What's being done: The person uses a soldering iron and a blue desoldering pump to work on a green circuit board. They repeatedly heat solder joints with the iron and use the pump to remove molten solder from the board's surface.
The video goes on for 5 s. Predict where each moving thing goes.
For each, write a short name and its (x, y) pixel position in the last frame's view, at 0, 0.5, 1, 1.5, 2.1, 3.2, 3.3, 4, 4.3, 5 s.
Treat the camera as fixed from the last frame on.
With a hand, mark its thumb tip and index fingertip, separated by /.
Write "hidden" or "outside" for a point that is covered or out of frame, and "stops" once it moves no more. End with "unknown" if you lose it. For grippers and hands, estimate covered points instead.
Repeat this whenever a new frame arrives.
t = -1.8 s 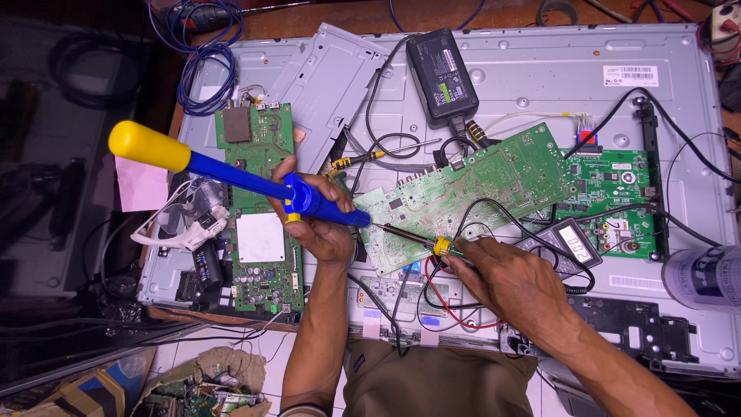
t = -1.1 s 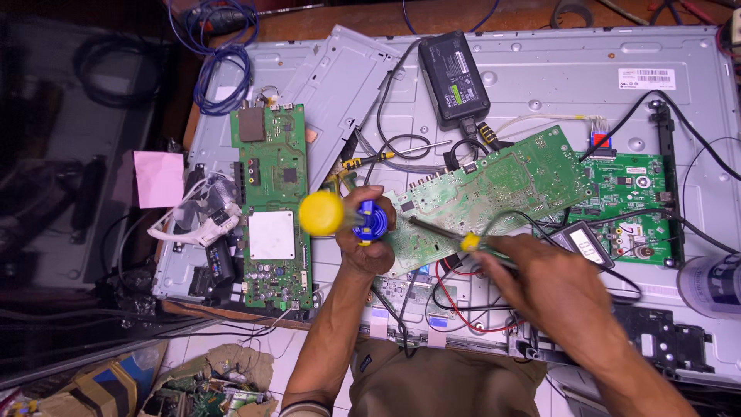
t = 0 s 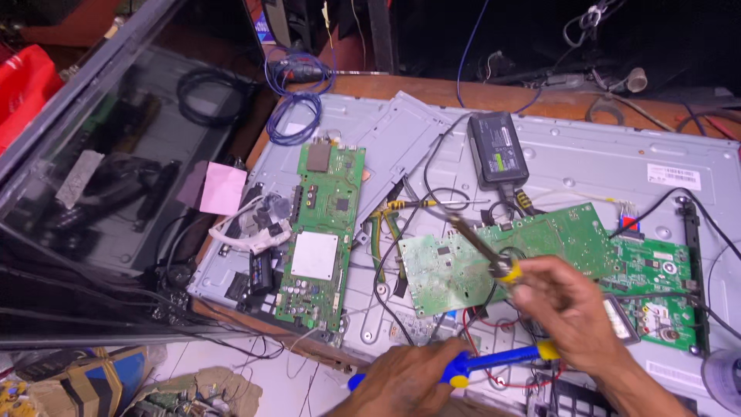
blue and yellow desoldering pump: (457, 367) (504, 345) (486, 356) (391, 287) (371, 203) (376, 215) stops
soldering iron with green handle: (507, 270) (493, 248) (492, 255) (532, 238) (496, 274) (485, 282) stops
left hand: (445, 388)/(466, 350) (484, 360)/(501, 330) (466, 374)/(491, 343) (422, 308)/(415, 274) (363, 216)/(366, 178) (368, 234)/(369, 189) stops
right hand: (517, 295)/(511, 272) (505, 270)/(502, 259) (502, 279)/(499, 263) (538, 269)/(538, 249) (503, 291)/(509, 276) (494, 298)/(497, 286) stops

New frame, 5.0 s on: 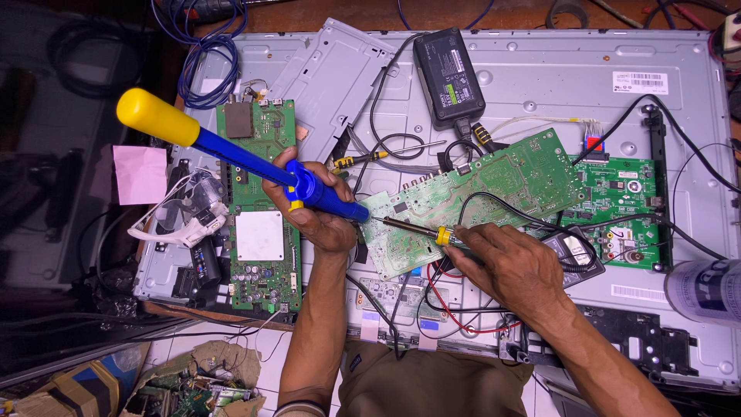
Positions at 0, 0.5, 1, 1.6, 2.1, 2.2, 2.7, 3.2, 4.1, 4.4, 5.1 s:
blue and yellow desoldering pump: (301, 186) (301, 186) (301, 184) (296, 181) (290, 179) (289, 183) (293, 193) (286, 188) (290, 193) (293, 193) (316, 200)
left hand: (290, 215)/(288, 152) (290, 215)/(288, 152) (290, 213)/(289, 151) (294, 208)/(292, 154) (283, 205)/(290, 149) (283, 209)/(290, 150) (283, 220)/(284, 155) (282, 215)/(287, 157) (281, 224)/(282, 158) (282, 223)/(284, 158) (323, 228)/(318, 168)

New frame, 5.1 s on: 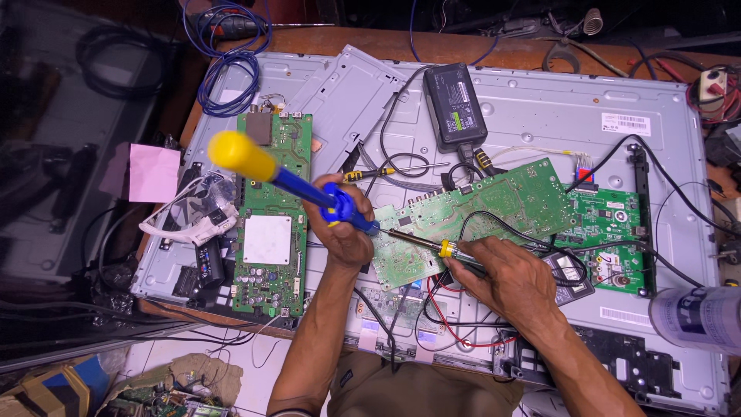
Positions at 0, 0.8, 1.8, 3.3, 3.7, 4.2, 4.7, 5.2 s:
blue and yellow desoldering pump: (333, 204) (317, 198) (346, 212) (342, 204) (348, 207) (353, 203) (344, 205) (345, 208)
soldering iron with green handle: (447, 249) (472, 238) (479, 239) (484, 237) (482, 239) (483, 238) (491, 239) (489, 241)
left hand: (340, 230)/(335, 176) (352, 204)/(328, 183) (372, 235)/(345, 202) (372, 215)/(358, 189) (367, 217)/(356, 195) (366, 223)/(354, 195) (372, 218)/(360, 192) (371, 220)/(361, 194)
right hand: (454, 263)/(460, 250) (474, 253)/(482, 236) (482, 254)/(487, 236) (486, 254)/(494, 233) (484, 255)/(491, 233) (486, 256)/(492, 234) stops

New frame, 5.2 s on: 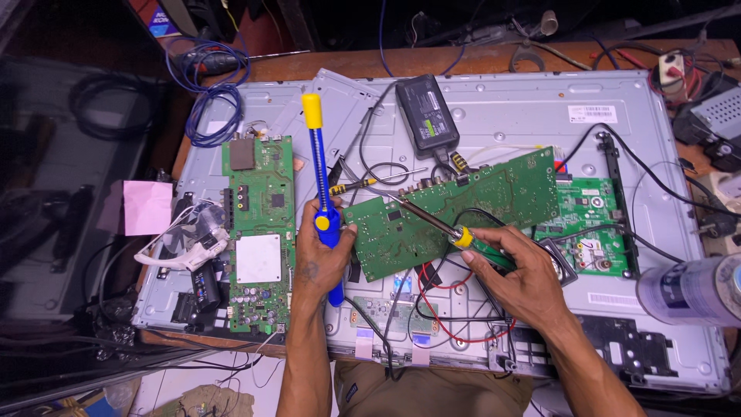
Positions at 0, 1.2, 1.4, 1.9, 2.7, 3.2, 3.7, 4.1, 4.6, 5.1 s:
blue and yellow desoldering pump: (325, 221) (332, 224) (333, 225) (330, 225) (389, 279) (422, 298) (458, 303) (469, 304) (418, 285) (279, 237)
soldering iron with green handle: (462, 237) (455, 239) (455, 240) (448, 244) (519, 200) (480, 230) (469, 228) (470, 225) (518, 191) (443, 245)
left hand: (352, 230)/(340, 207) (343, 241)/(334, 220) (347, 241)/(336, 220) (355, 239)/(338, 213) (378, 279)/(398, 254) (395, 289)/(408, 288) (437, 288)/(443, 294) (442, 295)/(449, 293) (408, 295)/(416, 275) (261, 262)/(275, 208)
right hand: (464, 254)/(469, 233) (457, 255)/(462, 235) (457, 255)/(461, 236) (454, 261)/(459, 240) (508, 226)/(518, 205) (480, 256)/(474, 239) (470, 248)/(466, 234) (467, 249)/(463, 240) (521, 216)/(517, 205) (448, 261)/(452, 240)

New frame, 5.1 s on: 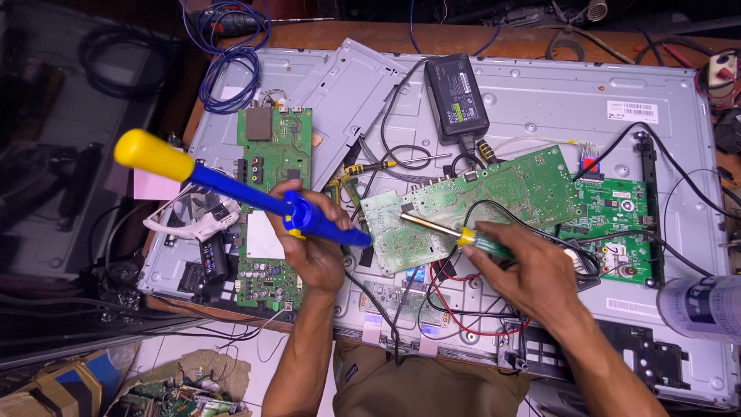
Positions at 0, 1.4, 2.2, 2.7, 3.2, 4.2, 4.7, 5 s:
soldering iron with green handle: (467, 236) (449, 238) stops
left hand: (280, 240)/(296, 183) (301, 237)/(295, 181) stops
right hand: (471, 254)/(476, 232) (456, 251)/(463, 240) stops

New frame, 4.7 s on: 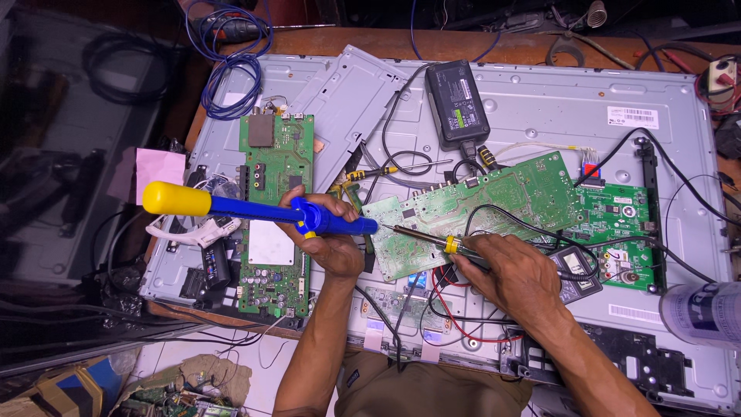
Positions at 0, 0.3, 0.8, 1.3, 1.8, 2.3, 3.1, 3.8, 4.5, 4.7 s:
blue and yellow desoldering pump: (307, 217) (307, 217) (306, 217) (313, 214) (348, 239) (320, 197) (359, 211) stops
soldering iron with green handle: (452, 244) (451, 244) (452, 243) (452, 245) (467, 238) (474, 231) stops
left hand: (303, 248)/(299, 190) (304, 248)/(299, 191) (303, 248)/(298, 191) (309, 248)/(303, 189) (363, 276)/(342, 215) (354, 201)/(327, 183) (379, 231)/(356, 202) (381, 230)/(360, 212) stops
right hand: (459, 258)/(464, 246) (460, 258)/(465, 246) (458, 257)/(465, 246) (458, 258)/(464, 246) (470, 252)/(479, 240) (477, 246)/(487, 233) stops

